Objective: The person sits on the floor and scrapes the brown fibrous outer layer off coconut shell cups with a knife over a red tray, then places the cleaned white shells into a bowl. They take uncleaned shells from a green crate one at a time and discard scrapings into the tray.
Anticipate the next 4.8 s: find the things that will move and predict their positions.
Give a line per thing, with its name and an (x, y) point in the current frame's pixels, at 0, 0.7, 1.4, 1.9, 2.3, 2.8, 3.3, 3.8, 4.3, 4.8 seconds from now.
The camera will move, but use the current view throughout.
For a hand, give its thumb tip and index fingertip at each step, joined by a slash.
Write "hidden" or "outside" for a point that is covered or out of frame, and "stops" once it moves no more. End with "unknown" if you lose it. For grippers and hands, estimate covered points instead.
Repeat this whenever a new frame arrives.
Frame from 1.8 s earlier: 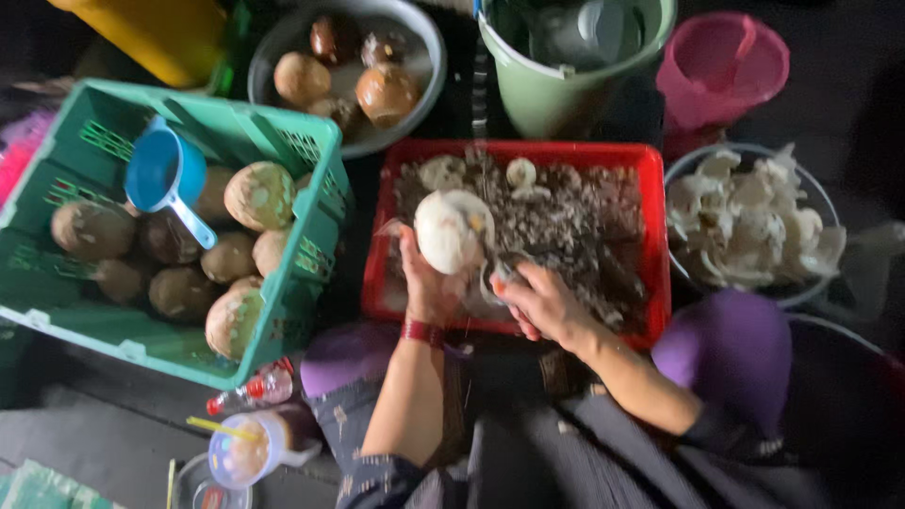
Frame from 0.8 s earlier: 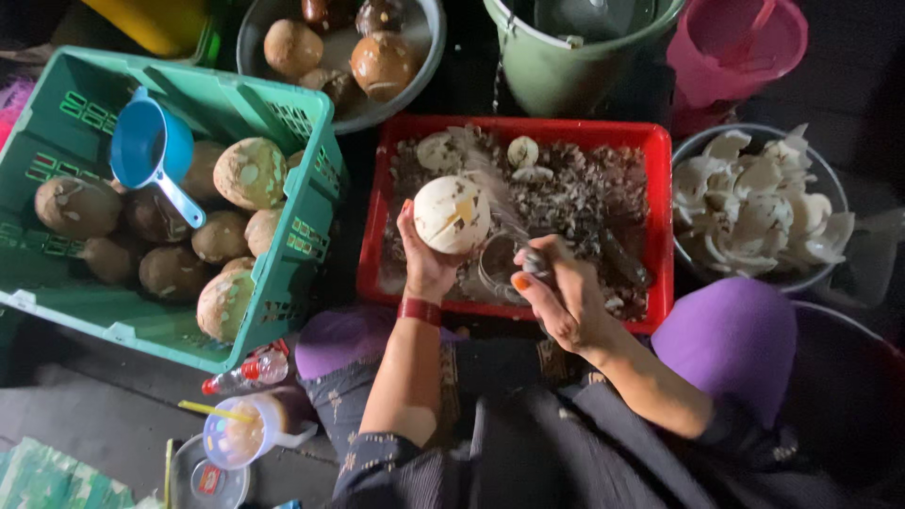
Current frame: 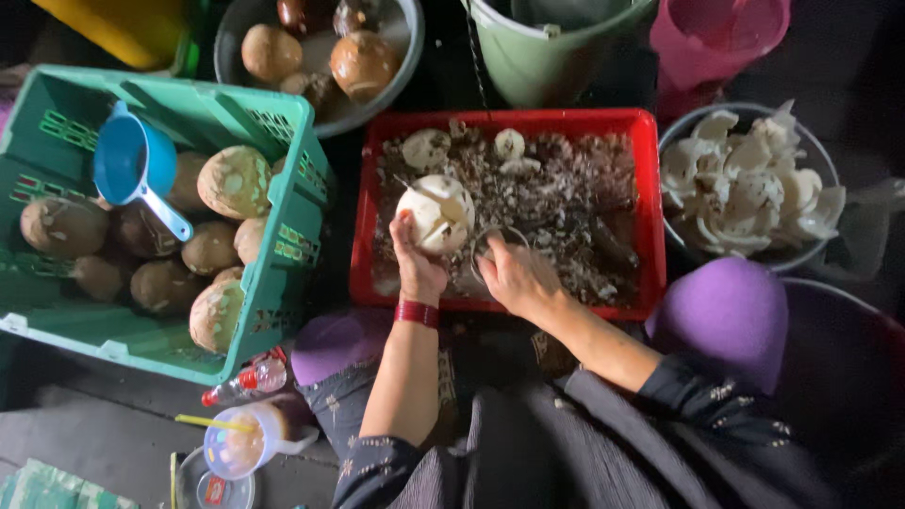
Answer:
white peeled coconut: (436, 215) (492, 227) (524, 245) (514, 220) (509, 250) (507, 231) (506, 219) (507, 229) (523, 202) (371, 38)
large wooden-handled knife: (518, 216) (546, 176) stops
left hand: (403, 219)/(420, 204) (458, 223)/(476, 197) (455, 256)/(494, 223) (439, 244)/(453, 209) (450, 254)/(452, 224) (482, 238)/(446, 213) (452, 227)/(437, 195) (494, 254)/(478, 201) (408, 213)/(395, 173) (351, 97)/(346, 88)
right hand: (482, 257)/(493, 241) (517, 252)/(517, 177) (572, 203)/(552, 197) (586, 184)/(564, 185) (552, 221)/(557, 207) (534, 210)/(544, 204) (555, 205)/(559, 195) (522, 239)/(523, 200) (536, 210)/(526, 182) (388, 39)/(378, 15)

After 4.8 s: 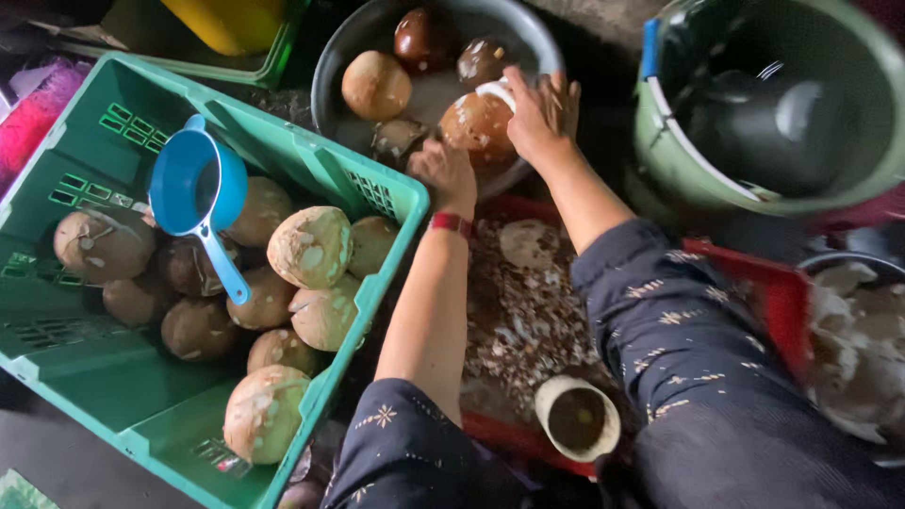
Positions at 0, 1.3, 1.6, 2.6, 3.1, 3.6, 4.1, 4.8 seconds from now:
white peeled coconut: (495, 96) (493, 111) (527, 166) (487, 239) (731, 336) outside hidden hidden
left hand: (452, 153)/(448, 139) (447, 151)/(441, 145) (502, 203)/(487, 166) (481, 257)/(459, 238) (703, 358)/(678, 311) (529, 317)/(517, 283) (469, 288)/(453, 261) (453, 292)/(438, 274)
right hand: (515, 103)/(511, 73) (513, 115)/(500, 99) (555, 157)/(552, 130) (545, 157)/(545, 137) (755, 355)/(732, 321) (886, 361)/outside (846, 361)/(857, 305) outside/(722, 470)

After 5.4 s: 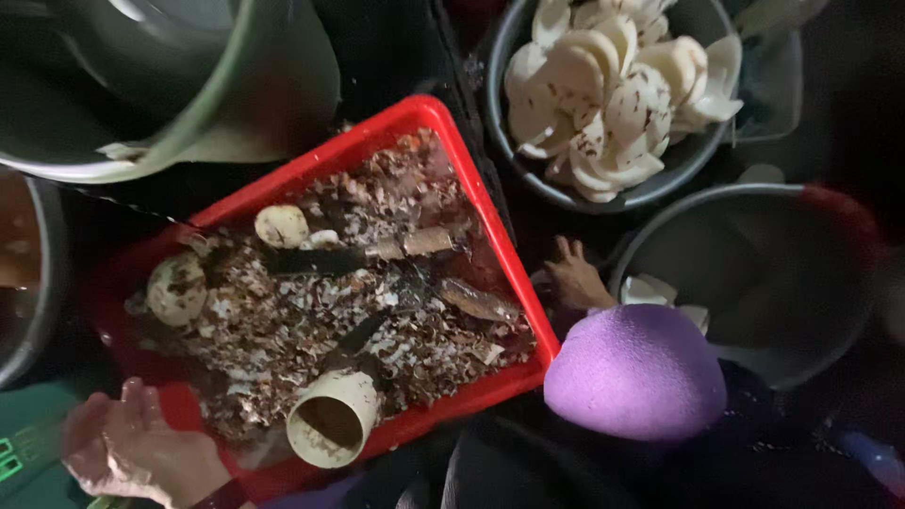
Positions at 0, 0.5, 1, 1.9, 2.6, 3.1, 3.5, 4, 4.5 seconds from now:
brown-skinned coconut: outside outside outside outside outside outside (308, 447) (310, 430) (314, 439)
small dark peeling knife: (359, 336) (359, 336) (359, 336) (359, 336) (359, 336) (359, 336) (359, 336) (359, 336) (376, 315)
left hand: (123, 412)/(90, 417) (104, 426)/(67, 434) (161, 366)/(144, 350) (194, 339)/(180, 325) (204, 324)/(189, 308) (112, 458)/(111, 390) (356, 469)/(245, 432) (351, 466)/(251, 412) (372, 462)/(256, 430)
right hand: (550, 280)/(539, 257) (574, 133)/(562, 123) (305, 258)/(298, 244) outside outside outside (383, 327)/(364, 307) (430, 275)/(409, 261) (405, 261)/(382, 264)

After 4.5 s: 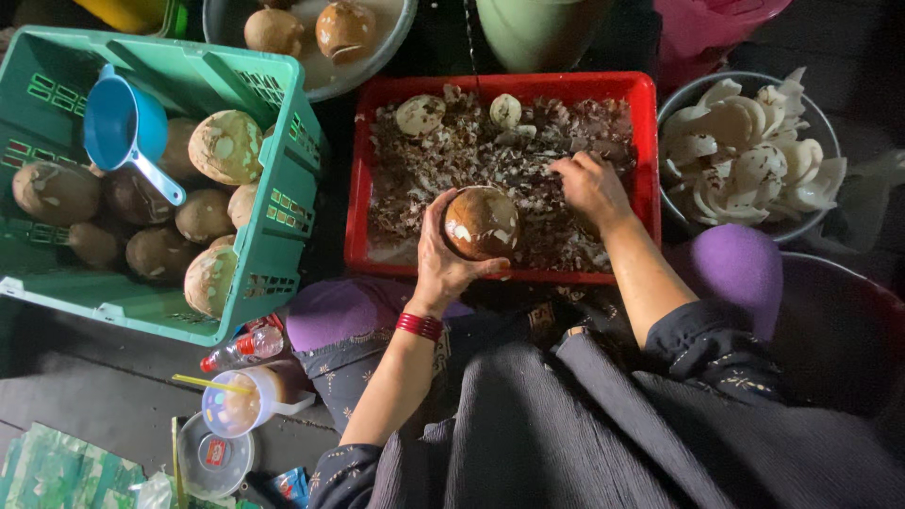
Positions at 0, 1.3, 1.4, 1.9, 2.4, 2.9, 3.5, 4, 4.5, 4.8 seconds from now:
brown-skinned coconut: (481, 223) (477, 209) (488, 211) (482, 207) (489, 213) (500, 216) (485, 206) (489, 207) (487, 210) (493, 214)
small dark peeling knife: (552, 178) (501, 155) (495, 152) (500, 155) (504, 157) (507, 159) (451, 207) (482, 146) (503, 158) (494, 159)
left hand: (507, 262)/(455, 192) (508, 229)/(472, 179) (511, 247)/(465, 188) (513, 238)/(475, 177) (516, 244)/(481, 180) (508, 249)/(496, 178) (505, 220)/(479, 167) (516, 239)/(480, 174) (513, 243)/(482, 181) (513, 249)/(481, 180)
right hand: (568, 174)/(553, 167) (495, 209)/(494, 205) (502, 191)/(493, 190) (501, 205)/(497, 193) (495, 195)/(494, 196) (525, 177)/(510, 182) (485, 201)/(482, 182) (494, 181)/(494, 188) (495, 189)/(489, 179) (509, 184)/(497, 184)

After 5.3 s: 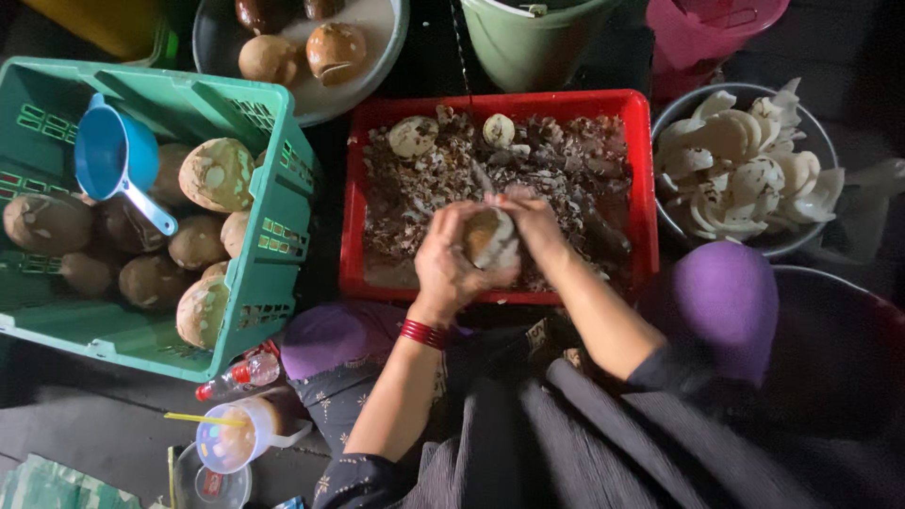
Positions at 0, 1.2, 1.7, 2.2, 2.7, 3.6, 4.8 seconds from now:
small dark peeling knife: (484, 184) hidden (500, 181) (491, 175) (504, 181) (489, 174) hidden
left hand: (514, 272)/(480, 207) (507, 248)/(474, 195) (505, 270)/(469, 204) (503, 249)/(480, 195) (503, 246)/(452, 198) (506, 260)/(473, 200) (502, 262)/(462, 202)
right hand: (493, 205)/(487, 206) (499, 222)/(490, 206) (515, 197)/(498, 199) (498, 206)/(485, 196) (521, 197)/(509, 193) (495, 209)/(490, 204) (521, 221)/(508, 216)

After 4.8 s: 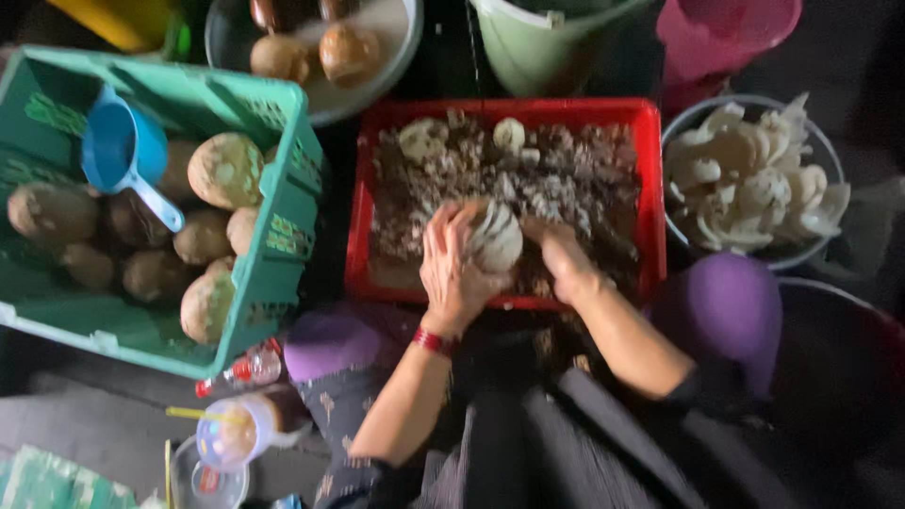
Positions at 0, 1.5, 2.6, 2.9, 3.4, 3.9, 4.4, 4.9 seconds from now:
brown-skinned coconut: (489, 236) (494, 233) (508, 230) (490, 218) (486, 227) (508, 232) (500, 226) (490, 225)
left hand: (510, 266)/(473, 204) (521, 273)/(478, 198) (523, 262)/(493, 194) (521, 248)/(480, 181) (512, 230)/(488, 186) (516, 268)/(499, 194) (521, 261)/(484, 196) (517, 249)/(490, 195)
right hand: (528, 225)/(515, 220) (527, 202)/(515, 201) (524, 205)/(516, 201) (524, 224)/(521, 221) (502, 219)/(500, 200) (527, 194)/(513, 191) (509, 191)/(496, 193) (501, 208)/(503, 202)

